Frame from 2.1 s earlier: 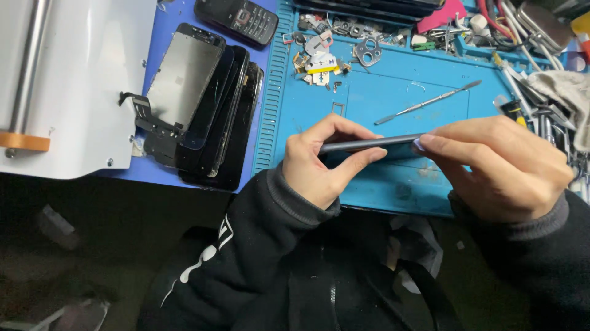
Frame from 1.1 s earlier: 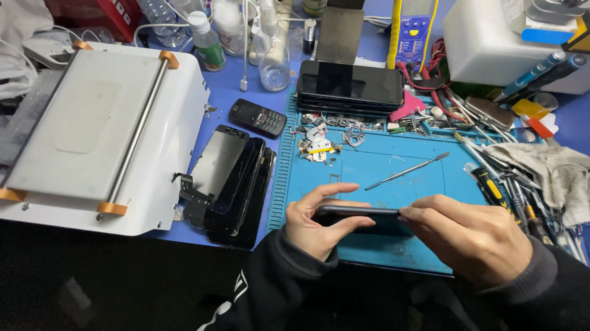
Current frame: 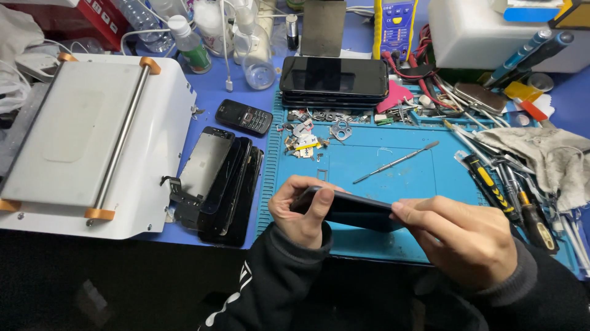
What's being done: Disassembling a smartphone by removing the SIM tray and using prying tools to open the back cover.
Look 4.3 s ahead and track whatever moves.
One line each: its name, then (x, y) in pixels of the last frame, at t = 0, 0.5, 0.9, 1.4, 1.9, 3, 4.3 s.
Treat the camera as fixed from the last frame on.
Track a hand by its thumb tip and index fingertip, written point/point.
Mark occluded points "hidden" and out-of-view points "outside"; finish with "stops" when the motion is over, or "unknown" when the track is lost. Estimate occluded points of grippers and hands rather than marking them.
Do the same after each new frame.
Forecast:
dark smartphone: (352, 208) (354, 210) (354, 211) (349, 212) (346, 211) (341, 206) (386, 193)
left hand: (330, 191)/(326, 189) (315, 189)/(330, 197) (319, 186)/(327, 202) (322, 187)/(326, 205) (323, 187)/(327, 202) (328, 186)/(324, 205) (441, 200)/(424, 186)
right hand: (408, 216)/(399, 205) (408, 221)/(405, 209) (405, 216)/(403, 208) (396, 216)/(391, 206) (388, 209)/(384, 200) (356, 203)/(354, 198) (411, 210)/(428, 206)

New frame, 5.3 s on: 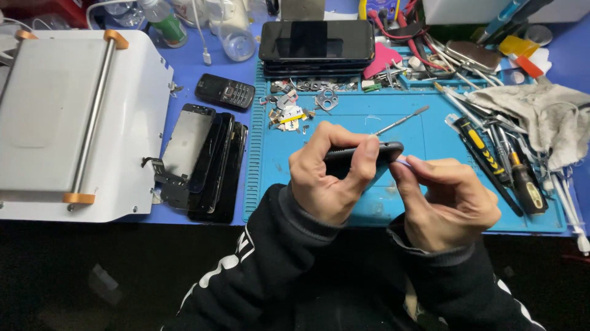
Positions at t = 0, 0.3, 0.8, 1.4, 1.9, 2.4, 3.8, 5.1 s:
small blue plastic pry pick: (404, 162) (405, 158) (409, 159) (415, 144) (414, 157) (417, 161) (409, 160) (417, 158)
right hand: (398, 168)/(418, 167) (401, 163)/(420, 165) (404, 161)/(420, 167) (411, 148)/(434, 154) (409, 160)/(430, 164) (410, 161)/(430, 167) (401, 161)/(415, 169) (409, 160)/(437, 166)

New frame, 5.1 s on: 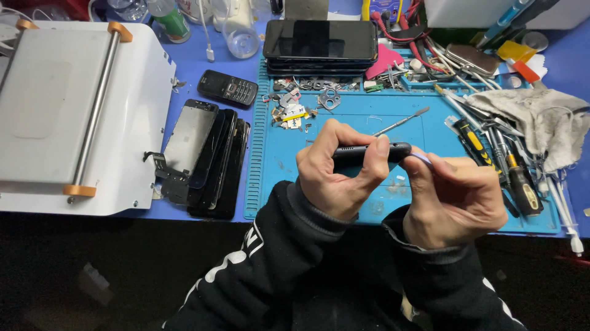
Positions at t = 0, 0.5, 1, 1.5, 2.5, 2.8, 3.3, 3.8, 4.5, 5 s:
small blue plastic pry pick: (421, 158) (421, 159) (445, 155) (419, 165) (421, 168) (422, 167) (421, 165) stops
right hand: (414, 160)/(442, 166) (413, 159)/(433, 171) (437, 155)/(465, 160) (413, 166)/(436, 169) (413, 167)/(431, 178) (414, 166)/(434, 179) (413, 166)/(433, 177) (413, 165)/(430, 171) (415, 162)/(437, 175) (416, 158)/(437, 170)

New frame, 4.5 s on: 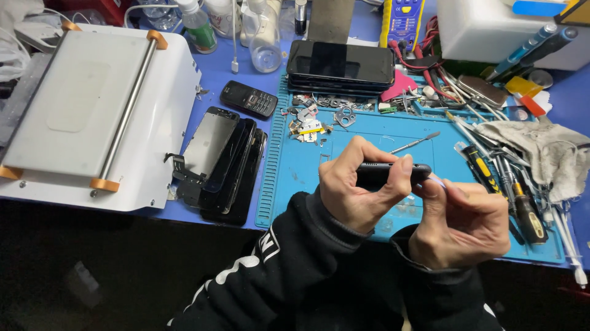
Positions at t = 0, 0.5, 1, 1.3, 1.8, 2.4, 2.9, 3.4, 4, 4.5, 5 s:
right hand: (430, 179)/(451, 192) (432, 175)/(452, 188) (430, 175)/(447, 187) (432, 178)/(455, 192) (434, 179)/(460, 193) (436, 180)/(460, 193) (438, 182)/(467, 194) (436, 182)/(464, 198) (438, 179)/(460, 194) (435, 176)/(456, 192) (438, 182)/(466, 197)

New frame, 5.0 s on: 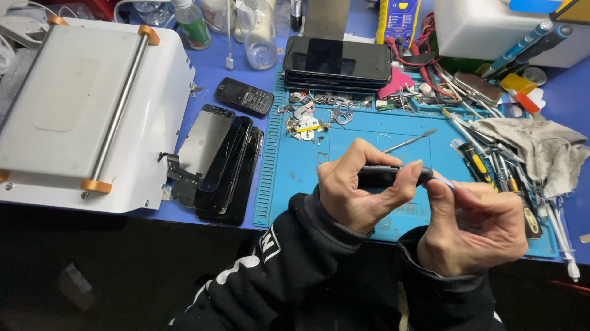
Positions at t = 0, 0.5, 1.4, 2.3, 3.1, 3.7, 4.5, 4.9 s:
left hand: (420, 170)/(389, 167) (423, 174)/(387, 176) (420, 176)/(388, 174) (420, 175)/(389, 175) (424, 178)/(385, 181) (423, 177)/(389, 174) stops
right hand: (437, 181)/(464, 196) (436, 181)/(457, 197) (438, 181)/(464, 196) (442, 182)/(464, 196) (439, 181)/(462, 199) (438, 180)/(471, 189) (427, 184)/(451, 195) (434, 182)/(460, 197)

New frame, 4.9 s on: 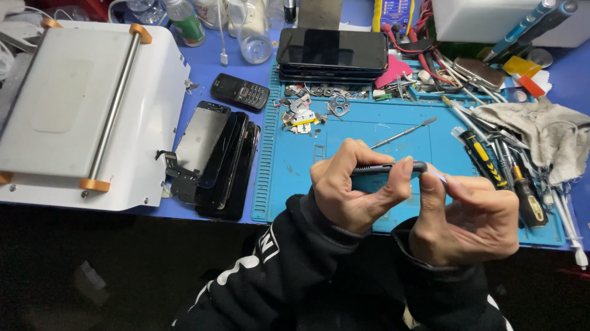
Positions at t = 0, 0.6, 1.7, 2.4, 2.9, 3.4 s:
small blue plastic pry pick: (439, 177) (440, 176) (440, 174) (439, 175) (421, 174) (404, 185)
right hand: (429, 173)/(456, 188) (429, 172)/(454, 191) (429, 171)/(455, 186) (428, 171)/(455, 181) (416, 176)/(434, 184) (392, 191)/(406, 192)

